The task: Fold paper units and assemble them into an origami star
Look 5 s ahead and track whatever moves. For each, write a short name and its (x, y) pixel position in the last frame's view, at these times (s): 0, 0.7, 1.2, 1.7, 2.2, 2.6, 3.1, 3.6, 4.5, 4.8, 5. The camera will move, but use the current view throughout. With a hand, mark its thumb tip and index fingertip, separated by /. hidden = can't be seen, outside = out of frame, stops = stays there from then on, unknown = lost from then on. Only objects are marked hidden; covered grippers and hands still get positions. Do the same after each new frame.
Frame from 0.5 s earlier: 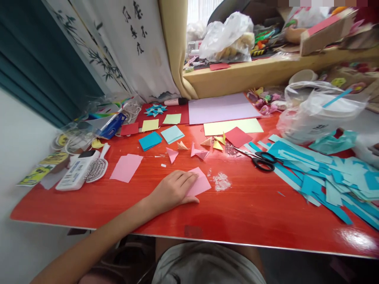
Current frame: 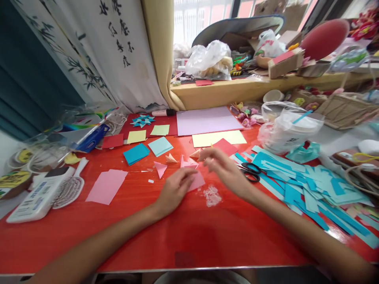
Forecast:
pink paper square: (196, 180) (194, 175) (195, 176) (198, 176) (200, 188) (203, 187) (205, 189) (207, 189) (204, 192) (207, 184) (207, 183)
left hand: (194, 177)/(199, 173) (202, 181)/(198, 163) (191, 167)/(195, 169) (190, 170)/(187, 167) (193, 179)/(198, 176) (196, 185)/(199, 183) (197, 189)/(202, 187) (198, 190)/(202, 189) (197, 180)/(197, 170) (196, 181)/(197, 173) (195, 180)/(195, 174)

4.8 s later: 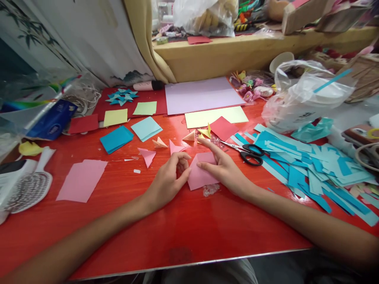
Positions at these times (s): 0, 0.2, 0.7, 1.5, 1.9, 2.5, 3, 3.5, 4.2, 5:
pink paper square: (203, 172) (202, 172) (197, 182) (199, 183) (199, 177) (200, 179) (201, 181) (200, 193) (190, 160) (197, 167)
left hand: (189, 170)/(190, 161) (188, 169)/(188, 161) (192, 166)/(186, 174) (189, 166)/(187, 170) (188, 163)/(187, 170) (187, 161)/(186, 171) (190, 163)/(185, 172) (193, 171)/(186, 178) (176, 151)/(173, 161) (191, 164)/(183, 173)
right hand: (201, 163)/(196, 139) (200, 162)/(198, 137) (193, 171)/(188, 156) (194, 172)/(189, 149) (202, 163)/(193, 159) (203, 164)/(192, 167) (202, 162)/(194, 164) (194, 174)/(196, 180) (198, 159)/(200, 155) (200, 160)/(194, 159)

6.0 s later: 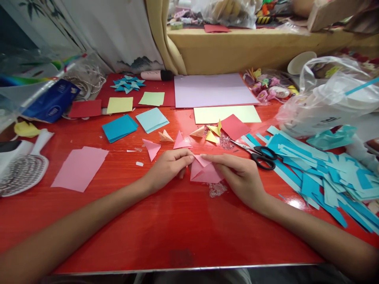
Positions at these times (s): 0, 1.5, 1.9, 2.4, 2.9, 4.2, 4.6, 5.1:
pink paper square: (205, 170) (201, 172) (201, 171) (202, 177) (202, 178) (204, 179) (201, 181) (202, 156)
left hand: (195, 156)/(189, 170) (191, 154)/(195, 156) (193, 152)/(195, 155) (194, 159)/(198, 160) (196, 159)/(198, 158) (199, 159)/(193, 167) (198, 160)/(193, 169) (188, 147)/(184, 147)
right hand: (216, 162)/(201, 158) (213, 166)/(197, 161) (214, 166)/(198, 162) (206, 159)/(200, 168) (204, 169)/(203, 176) (203, 165)/(205, 175) (201, 169)/(203, 178) (205, 170)/(199, 149)

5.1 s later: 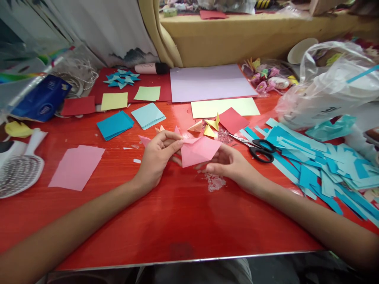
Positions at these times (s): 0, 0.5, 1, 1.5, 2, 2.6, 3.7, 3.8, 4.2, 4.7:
pink paper square: (200, 151) (206, 146) (203, 149) (201, 154) (200, 155) (200, 155) (202, 154) (202, 153) (203, 152) (206, 147)
left hand: (185, 142)/(181, 142) (193, 159)/(201, 144) (196, 154)/(193, 155) (198, 157)/(193, 159) (198, 158)/(193, 160) (196, 158)/(193, 160) (202, 163)/(197, 141) (203, 164)/(196, 138) (205, 166)/(199, 139) (207, 166)/(197, 168)
right hand: (202, 165)/(197, 144) (210, 148)/(205, 153) (204, 155)/(201, 156) (202, 159)/(202, 161) (202, 160)/(199, 162) (200, 161)/(199, 164) (201, 161)/(204, 164) (202, 160)/(203, 164) (204, 158)/(205, 162) (206, 155)/(210, 160)

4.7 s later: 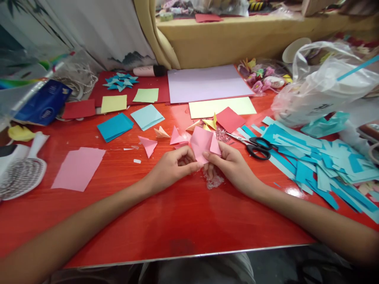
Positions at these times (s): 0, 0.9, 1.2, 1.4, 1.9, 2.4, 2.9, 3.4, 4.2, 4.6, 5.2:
pink paper square: (204, 145) (201, 162) (198, 162) (196, 158) (202, 163) (200, 163) (204, 164) (204, 162) (196, 164) (199, 163) (197, 160)
left hand: (205, 164)/(196, 166) (199, 158)/(196, 166) (195, 152)/(191, 155) (191, 150)/(190, 146) (195, 155)/(201, 149) (189, 156)/(201, 151) (194, 160)/(205, 151) (195, 159)/(205, 151) (194, 153)/(192, 150) (192, 153)/(195, 144) (190, 149)/(191, 148)
right hand: (203, 153)/(208, 158) (205, 152)/(203, 159) (204, 153)/(202, 157) (204, 152)/(201, 150) (206, 148)/(204, 152) (205, 150)/(203, 158) (207, 148)/(204, 156) (205, 150)/(204, 153) (204, 152)/(202, 155) (206, 152)/(201, 149) (206, 150)/(201, 147)

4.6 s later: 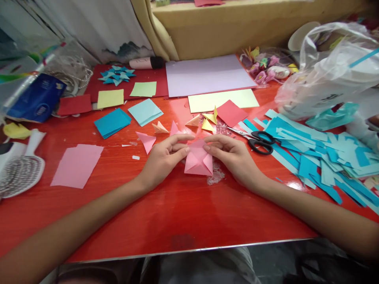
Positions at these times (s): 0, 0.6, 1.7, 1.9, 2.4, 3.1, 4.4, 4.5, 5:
pink paper square: (198, 159) (197, 156) (201, 160) (202, 161) (197, 163) (201, 159) (195, 167) stops
left hand: (191, 148)/(194, 140) (189, 145)/(190, 144) (193, 151)/(193, 141) (195, 152)/(195, 145) (191, 147)/(192, 147) (194, 147)/(195, 149) (193, 149)/(191, 155) stops
right hand: (205, 148)/(201, 145) (206, 145)/(201, 143) (205, 147)/(201, 149) (206, 148)/(200, 146) (208, 152)/(197, 149) (208, 146)/(200, 143) (200, 153)/(200, 161) (198, 156)/(200, 163) (200, 155)/(206, 164)

